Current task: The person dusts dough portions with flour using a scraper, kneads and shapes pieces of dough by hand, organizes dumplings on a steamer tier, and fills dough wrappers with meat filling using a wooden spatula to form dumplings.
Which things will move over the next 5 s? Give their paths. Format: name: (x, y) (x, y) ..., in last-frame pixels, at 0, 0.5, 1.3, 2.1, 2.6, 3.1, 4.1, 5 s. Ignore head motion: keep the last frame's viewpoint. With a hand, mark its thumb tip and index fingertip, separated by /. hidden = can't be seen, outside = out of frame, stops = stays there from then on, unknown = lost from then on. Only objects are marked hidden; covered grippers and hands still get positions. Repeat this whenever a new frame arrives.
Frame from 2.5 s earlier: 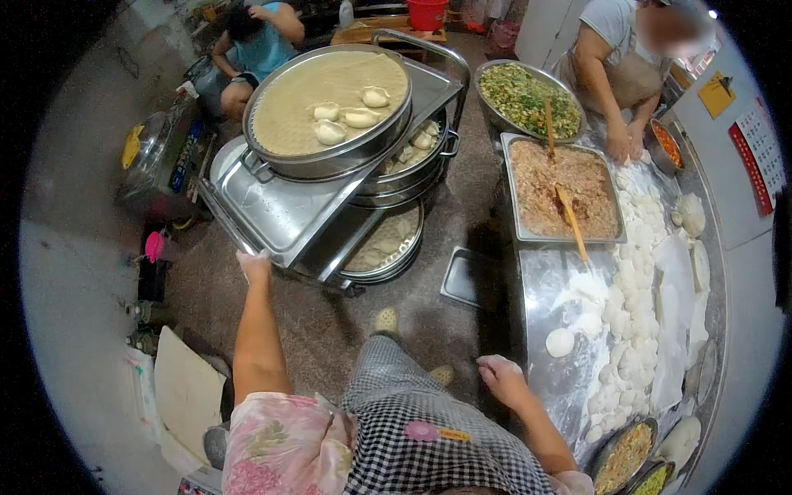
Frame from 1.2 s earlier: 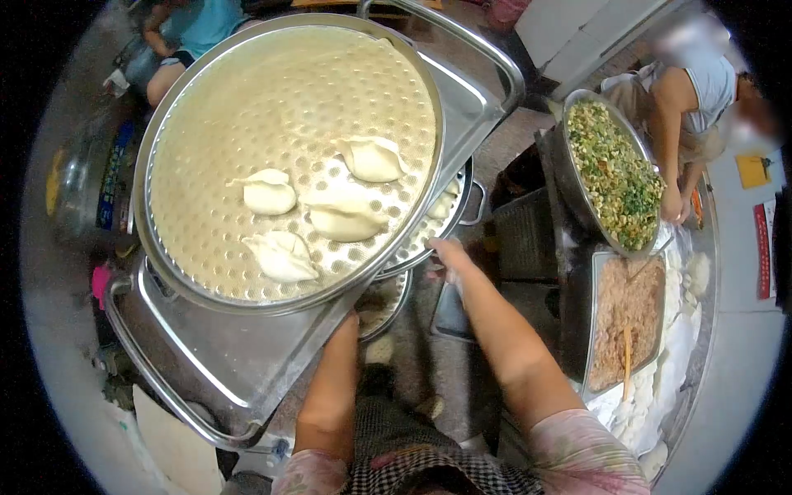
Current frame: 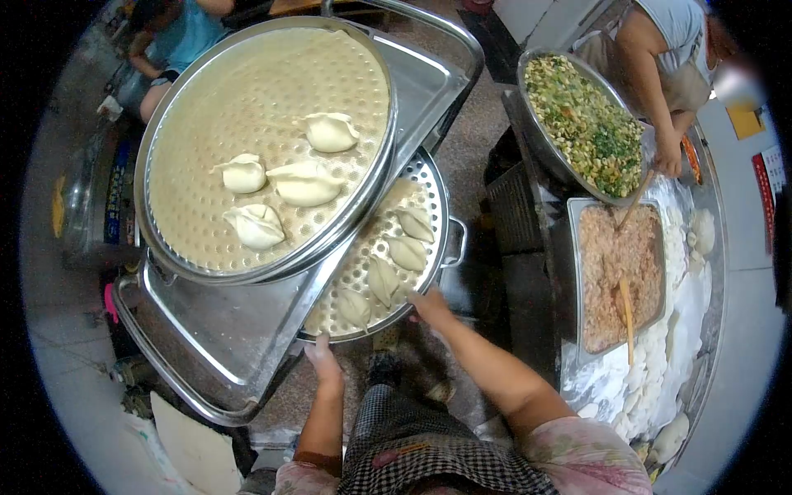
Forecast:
steel trolley cart: (297, 229) (297, 229) (297, 229) (297, 229) (297, 229) (297, 229) (297, 229) (288, 210)
perforated steamer tier with dumplings: (353, 241) (352, 241) (343, 240) (349, 274) (351, 269) (355, 276) (355, 233) (413, 232)
pleated dumpling: (330, 131) (330, 131) (330, 131) (349, 147) (352, 270) (352, 270) hidden hidden
left hand: (325, 333)/(315, 322) (310, 327)/(312, 324) (316, 331)/(309, 325) (333, 365)/(329, 354) (338, 361)/(334, 352) (340, 361)/(331, 350) (320, 320)/(320, 312) (192, 379)/(152, 376)
right hand: (404, 293)/(414, 285) (411, 283)/(414, 281) (457, 244)/(457, 252) (358, 115)/(367, 121) (372, 233)/(374, 228) (285, 170)/(300, 160) (444, 236)/(444, 227) (423, 118)/(431, 123)

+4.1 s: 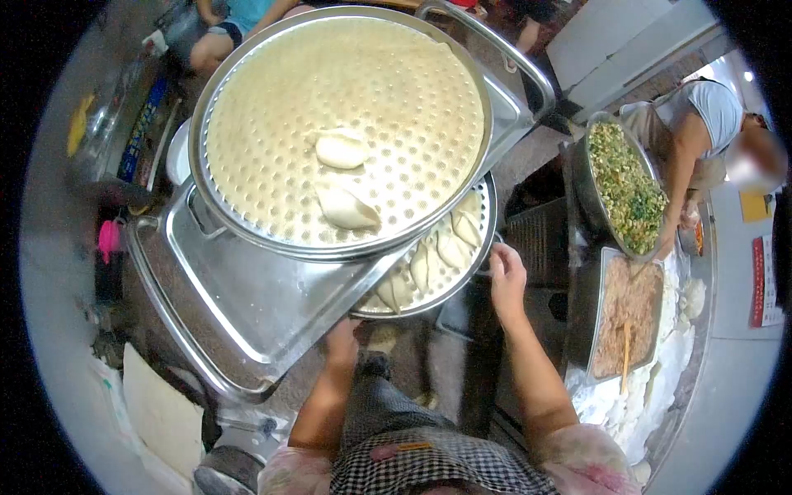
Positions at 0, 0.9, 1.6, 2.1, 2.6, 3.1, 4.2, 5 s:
steel trolley cart: (334, 210) (343, 196) (344, 206) (332, 209) (328, 216) (377, 230) stops
perforated steamer tier with dumplings: (408, 235) (469, 243) stops
left hand: (347, 311)/(346, 303) (211, 348)/(163, 335) (205, 363)/(167, 337) (206, 369)/(161, 342) (209, 381)/(161, 357) (526, 454)/(549, 444) (579, 472)/(589, 455) (596, 476)/(602, 460)
right hand: (497, 257)/(497, 248) (505, 149)/(505, 155) (484, 190)/(479, 189) (510, 192)/(515, 194) (445, 298)/(441, 293) (535, 473)/(534, 465) outside (614, 475)/(610, 468)

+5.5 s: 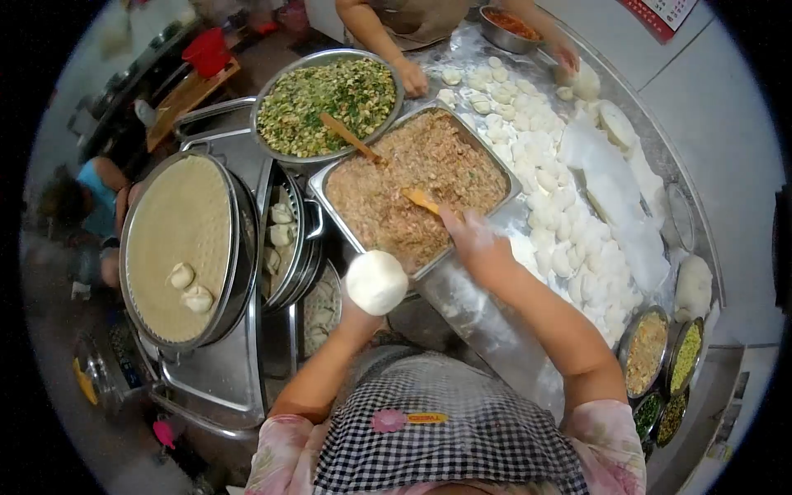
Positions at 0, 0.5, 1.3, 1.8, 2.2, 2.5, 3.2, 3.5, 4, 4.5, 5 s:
dough wrapper for a meat dumpling: (376, 282) (359, 261) (508, 324) (497, 278) (489, 264) (481, 259) (455, 248) (448, 245) (467, 272) (453, 264) (428, 250)
wooden spatula: (427, 203) (460, 194) (491, 194) (507, 225) (477, 222) (466, 226) (451, 245) (497, 218) (483, 218) (490, 222) (496, 199)
left hand: (397, 288)/(389, 263) (377, 259)/(369, 238) (516, 340)/(523, 315) (520, 289)/(511, 265) (520, 269)/(510, 244) (510, 270)/(498, 243) (486, 265)/(469, 236) (476, 257)/(461, 234) (496, 286)/(484, 255) (480, 280)/(463, 248) (453, 264)/(443, 242)
right hand: (465, 239)/(447, 210) (481, 189)/(487, 213) (532, 165)/(487, 195) (551, 223)/(513, 229) (523, 257)/(514, 236) (525, 263)/(524, 232) (512, 283)/(513, 248) (542, 273)/(541, 238) (480, 284)/(502, 225) (491, 281)/(505, 237) (540, 229)/(511, 237)

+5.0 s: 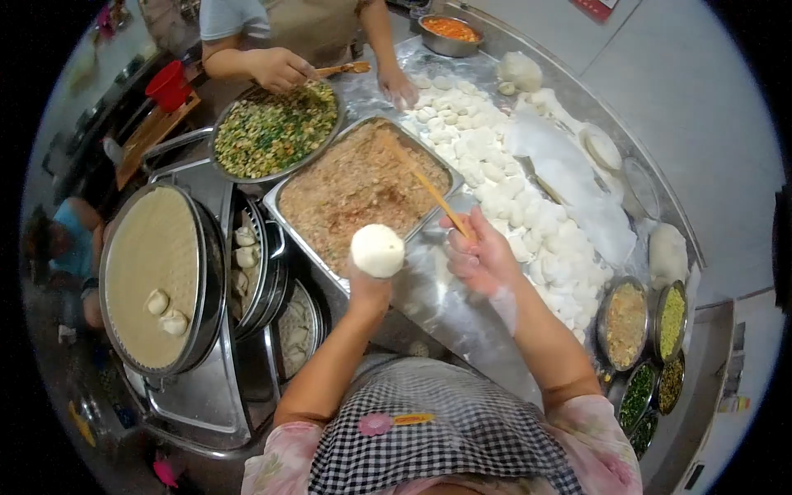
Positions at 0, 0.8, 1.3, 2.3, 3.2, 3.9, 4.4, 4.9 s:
dough wrapper for a meat dumpling: (377, 250) (324, 281) (315, 292) (275, 285) (298, 275) (321, 257) (336, 214) (323, 187)
wooden spatula: (431, 189) (411, 195) (406, 196) (420, 201) (416, 208) (415, 233) (386, 200) (353, 187)
left hand: (400, 257)/(387, 238) (342, 276)/(332, 262) (333, 284)/(324, 275) (301, 282)/(290, 269) (320, 275)/(302, 258) (343, 260)/(328, 244) (356, 217)/(338, 199) (354, 195)/(327, 168)
right hand: (473, 209)/(445, 221) (454, 224)/(452, 210) (443, 240)/(430, 210) (452, 226)/(450, 218) (427, 206)/(434, 204) (430, 232)/(427, 239) (398, 207)/(384, 204) (409, 206)/(376, 180)

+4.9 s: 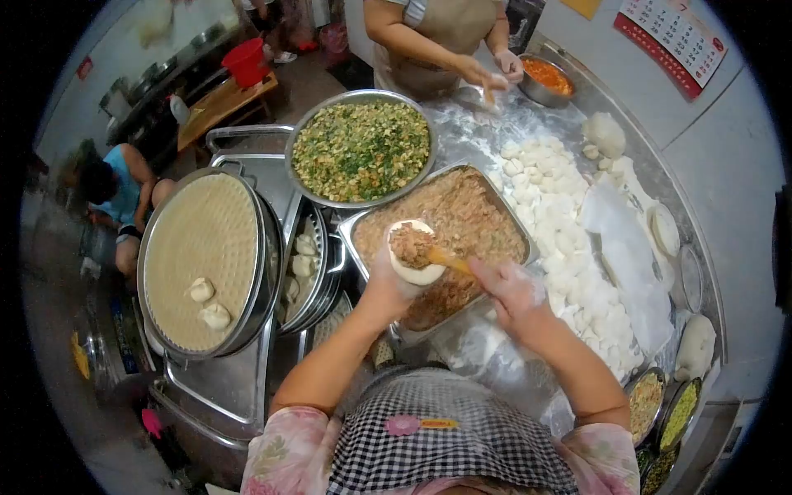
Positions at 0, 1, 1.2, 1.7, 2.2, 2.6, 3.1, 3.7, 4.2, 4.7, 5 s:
dough wrapper for a meat dumpling: (415, 252) (371, 284) (382, 284) (408, 272) (403, 274) (396, 262) (404, 271) (416, 268) (405, 267) (406, 311) (403, 339)
wooden spatula: (445, 260) (467, 270) (456, 273) (436, 278) (443, 280) (448, 266) (474, 274) (457, 242) (427, 283) (450, 338) (418, 293)
left hand: (445, 270)/(422, 232) (395, 298)/(376, 267) (406, 300)/(388, 267) (433, 302)/(418, 253) (424, 298)/(415, 256) (418, 289)/(396, 237) (426, 301)/(411, 239) (430, 309)/(422, 236) (415, 307)/(419, 250) (427, 341)/(419, 285) (413, 379)/(397, 308)
right hand: (494, 292)/(471, 262) (487, 274)/(485, 273) (481, 283)/(481, 290) (489, 303)/(463, 274) (514, 296)/(484, 274) (483, 308)/(472, 279) (493, 303)/(480, 276) (472, 292)/(460, 251) (472, 301)/(449, 276) (423, 343)/(430, 313) (416, 362)/(405, 325)

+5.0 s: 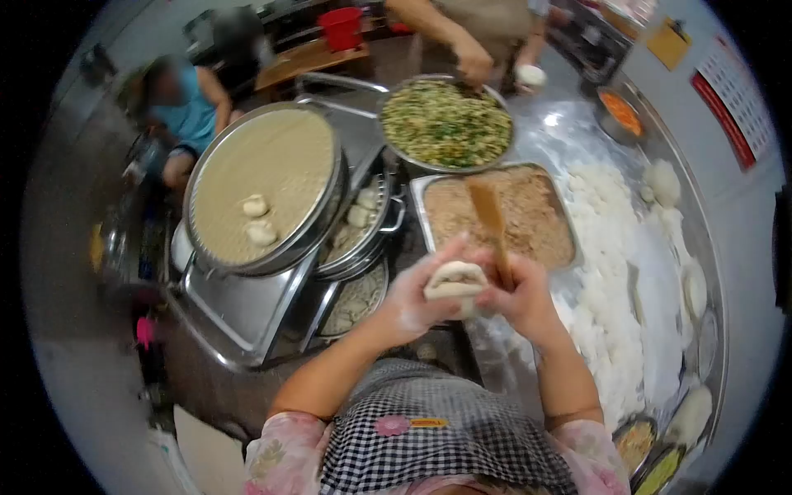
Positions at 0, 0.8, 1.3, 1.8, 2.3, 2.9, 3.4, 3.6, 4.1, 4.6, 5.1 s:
dough wrapper for a meat dumpling: (455, 283) (287, 216) (283, 207) (284, 208) stops
wooden spatula: (493, 229) (281, 190) (273, 186) (274, 178) (505, 382) (550, 469) (559, 452) (558, 451) (568, 448) (658, 393) (642, 385)
small dough piece: hidden hidden hidden hidden (551, 360) (572, 406) (545, 395) (549, 397) (559, 402) (571, 407) (570, 393)
left hand: (470, 304)/(467, 242) (266, 193)/(284, 186) (269, 204)/(274, 193) (269, 196)/(271, 186) (498, 370)/(512, 357) (565, 410)/(576, 399) (534, 403)/(547, 397) (540, 418)/(558, 400) (555, 414)/(578, 389) (574, 400)/(582, 390) (555, 387)/(561, 381)
right hand: (473, 294)/(471, 259) (286, 203)/(284, 195) (278, 203)/(287, 194) (292, 190)/(301, 186) (500, 396)/(500, 401) (540, 477)/(534, 477) (552, 463)/(547, 466) (549, 462)/(546, 462) (561, 461)/(555, 463) (654, 412)/(656, 409) (640, 406)/(643, 400)

